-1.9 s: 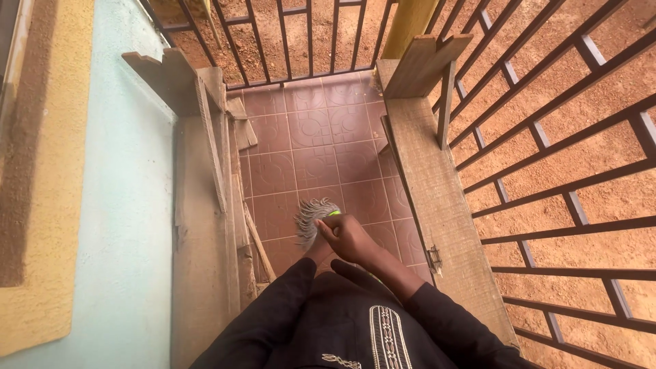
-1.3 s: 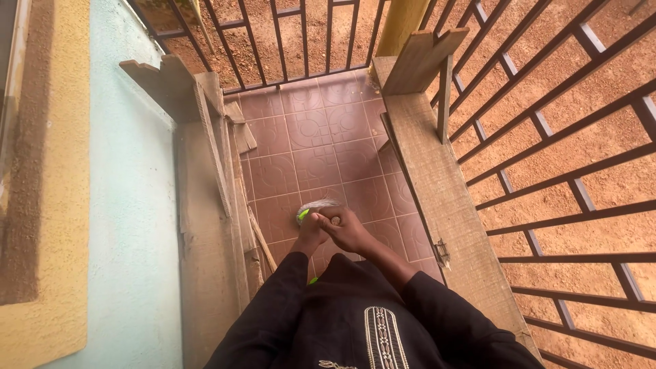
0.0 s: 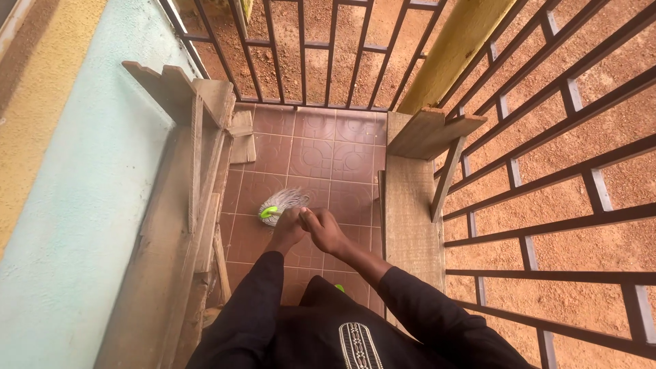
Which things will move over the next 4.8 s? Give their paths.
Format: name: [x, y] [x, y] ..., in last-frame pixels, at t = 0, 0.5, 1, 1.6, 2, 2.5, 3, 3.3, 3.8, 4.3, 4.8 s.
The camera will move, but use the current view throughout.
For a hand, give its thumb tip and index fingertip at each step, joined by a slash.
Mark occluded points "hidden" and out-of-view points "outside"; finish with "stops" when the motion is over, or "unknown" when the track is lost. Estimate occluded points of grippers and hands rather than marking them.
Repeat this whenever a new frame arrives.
string mop with green socket and wooden handle: [278, 209] [324, 188] [273, 178] [300, 155] [260, 149] [277, 142] [338, 130] [306, 129] [312, 127] [363, 116] [295, 101]
left hand: [310, 216]/[305, 219] [335, 205]/[333, 209] [313, 190]/[310, 192] [316, 180]/[314, 184] [288, 170]/[285, 171] [314, 164]/[308, 166] [336, 157]/[334, 160] [320, 160]/[317, 159] [344, 142]/[339, 143] [356, 138]/[353, 142] [324, 123]/[321, 126]
right hand: [304, 207]/[313, 227] [314, 191]/[324, 208] [304, 170]/[310, 192] [271, 151]/[279, 167] [265, 139]/[272, 160] [279, 118]/[288, 140] [309, 124]/[318, 142] [310, 117]/[318, 138] [327, 94]/[338, 118] [340, 94]/[345, 114] [320, 82]/[322, 105]

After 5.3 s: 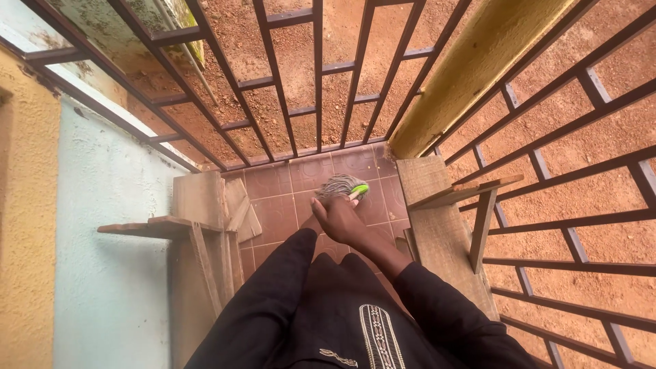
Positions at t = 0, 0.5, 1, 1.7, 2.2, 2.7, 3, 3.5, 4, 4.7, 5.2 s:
string mop with green socket and wooden handle: [350, 190] [302, 186] [283, 186] [370, 143] [298, 160] [371, 134] [386, 127] [295, 136] [298, 150] [399, 151] [352, 142]
left hand: [355, 202]/[348, 210] [317, 207]/[313, 206] [322, 188]/[321, 188] [366, 167]/[362, 168] [335, 157]/[332, 161] [359, 156]/[364, 155] [362, 150]/[365, 147] [324, 146]/[321, 145] [334, 153]/[330, 153] [370, 160]/[375, 162] [352, 152]/[347, 154]
right hand: [312, 200]/[326, 218] [293, 197]/[301, 210] [304, 177]/[318, 186] [350, 144]/[364, 154] [333, 140]/[339, 153] [334, 131]/[346, 140] [329, 132]/[343, 141] [302, 127]/[313, 138] [314, 124]/[324, 136] [336, 141]/[349, 152] [335, 124]/[348, 141]

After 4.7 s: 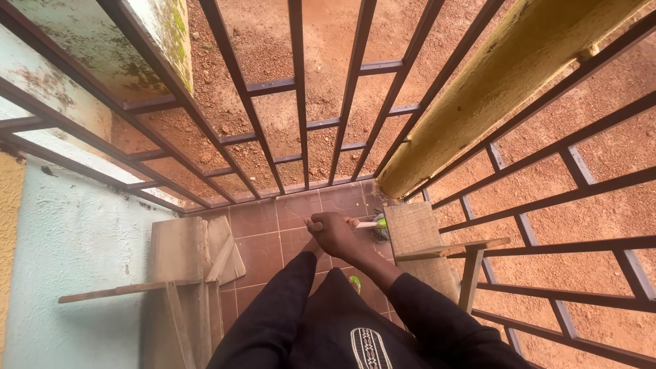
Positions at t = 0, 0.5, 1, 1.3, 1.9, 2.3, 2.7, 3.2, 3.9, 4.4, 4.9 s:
string mop with green socket and wooden handle: [376, 223] [324, 219] [303, 239] [327, 233] [281, 260] [266, 261] [322, 237] [247, 255] [309, 237] [252, 259] [279, 271]
left hand: [347, 225]/[352, 225] [327, 220]/[321, 221] [340, 218]/[338, 224] [354, 220]/[352, 223] [318, 248]/[315, 247] [311, 251]/[309, 251] [324, 248]/[323, 249] [292, 244]/[289, 244] [331, 251]/[328, 250] [294, 254]/[291, 254] [324, 253]/[321, 253]
right hand: [305, 220]/[320, 231] [301, 215]/[316, 230] [336, 217]/[344, 234] [340, 224]/[352, 236] [303, 257]/[319, 264] [280, 254]/[302, 265] [277, 251]/[292, 261] [262, 243]/[272, 258] [287, 256]/[299, 265] [274, 254]/[282, 267] [305, 266]/[316, 280]

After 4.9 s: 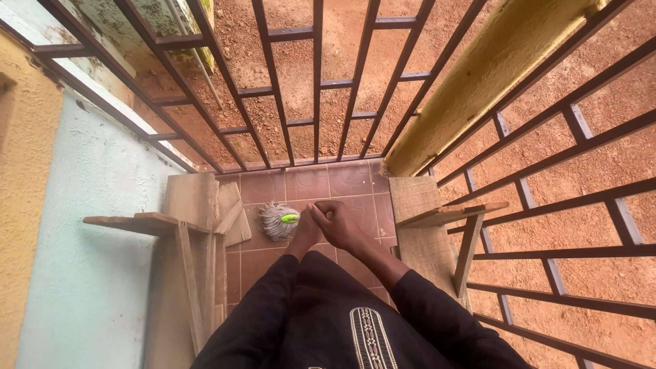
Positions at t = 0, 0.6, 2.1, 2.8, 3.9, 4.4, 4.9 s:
string mop with green socket and wooden handle: [285, 218] [345, 212] [325, 222] [287, 251] [233, 269] [295, 259] [336, 240]
left hand: [329, 212]/[326, 213] [346, 225]/[346, 226] [336, 232]/[335, 230] [332, 248]/[328, 246] [294, 248]/[294, 254] [329, 252]/[324, 254] [322, 251]/[322, 249]
right hand: [309, 207]/[318, 222] [335, 228]/[339, 234] [310, 235]/[313, 240] [303, 246]/[316, 261] [291, 244]/[299, 260] [288, 260]/[307, 265] [280, 273]/[290, 271]

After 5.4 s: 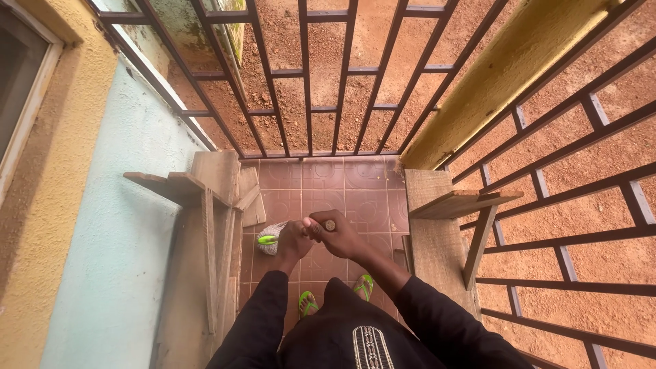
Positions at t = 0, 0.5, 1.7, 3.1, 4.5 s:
string mop with green socket and wooden handle: [270, 239] [293, 239] [274, 244] [273, 240] [271, 255]
left hand: [317, 229]/[312, 234] [334, 231]/[332, 231] [317, 215]/[312, 222] [309, 216]/[305, 221] [323, 221]/[318, 224]
right hand: [304, 221]/[306, 236] [313, 222]/[320, 232] [319, 188]/[321, 211] [289, 198]/[293, 216] [313, 204]/[323, 225]

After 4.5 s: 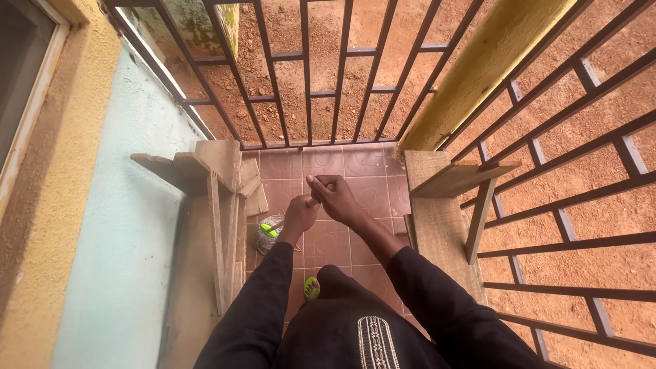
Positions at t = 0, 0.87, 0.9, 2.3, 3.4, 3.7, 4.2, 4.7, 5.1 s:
string mop with green socket and wooden handle: [271, 231] [362, 203] [363, 203] [384, 204] [328, 236] [300, 246] [298, 256] [366, 231] [322, 246]
left hand: [320, 198]/[315, 203] [370, 216]/[366, 210] [370, 216]/[365, 211] [384, 210]/[381, 212] [362, 233]/[353, 226] [335, 233]/[328, 234] [338, 239]/[331, 242] [382, 249]/[376, 250] [352, 238]/[348, 241]
right hand: [310, 177]/[320, 197] [351, 199]/[366, 212] [351, 199]/[366, 213] [378, 200]/[391, 216] [345, 225]/[356, 240] [322, 235]/[332, 250] [323, 246]/[334, 260] [377, 259]/[389, 271] [372, 239]/[375, 248]

